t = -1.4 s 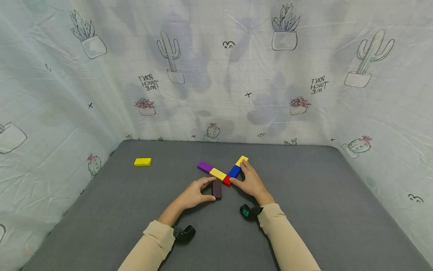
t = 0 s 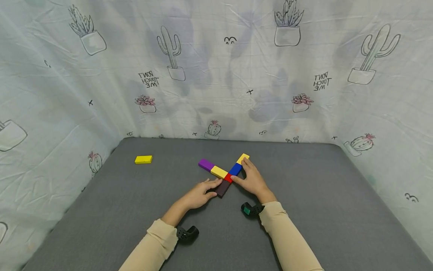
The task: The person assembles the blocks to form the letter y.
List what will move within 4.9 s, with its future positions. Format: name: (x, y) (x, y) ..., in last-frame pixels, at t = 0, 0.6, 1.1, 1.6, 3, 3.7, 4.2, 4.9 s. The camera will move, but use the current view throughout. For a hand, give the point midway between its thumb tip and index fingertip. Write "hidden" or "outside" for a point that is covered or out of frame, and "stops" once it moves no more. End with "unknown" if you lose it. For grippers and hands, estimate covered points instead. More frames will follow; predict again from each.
left hand: (217, 188) (217, 188) (217, 188) (205, 176) (134, 161) stops
right hand: (235, 169) (233, 171) (228, 178) unknown

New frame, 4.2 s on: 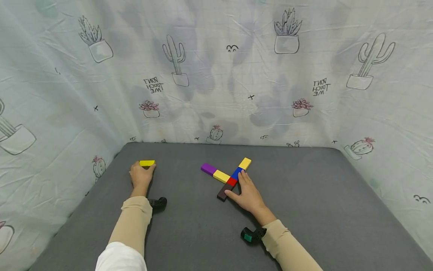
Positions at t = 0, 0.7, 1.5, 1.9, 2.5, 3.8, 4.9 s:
bright yellow block: (147, 163) (146, 165) (145, 168) (146, 171) (158, 175) (213, 203) (216, 206)
left hand: (142, 164) (140, 165) (138, 168) (141, 170) (153, 174) (211, 202) (213, 204)

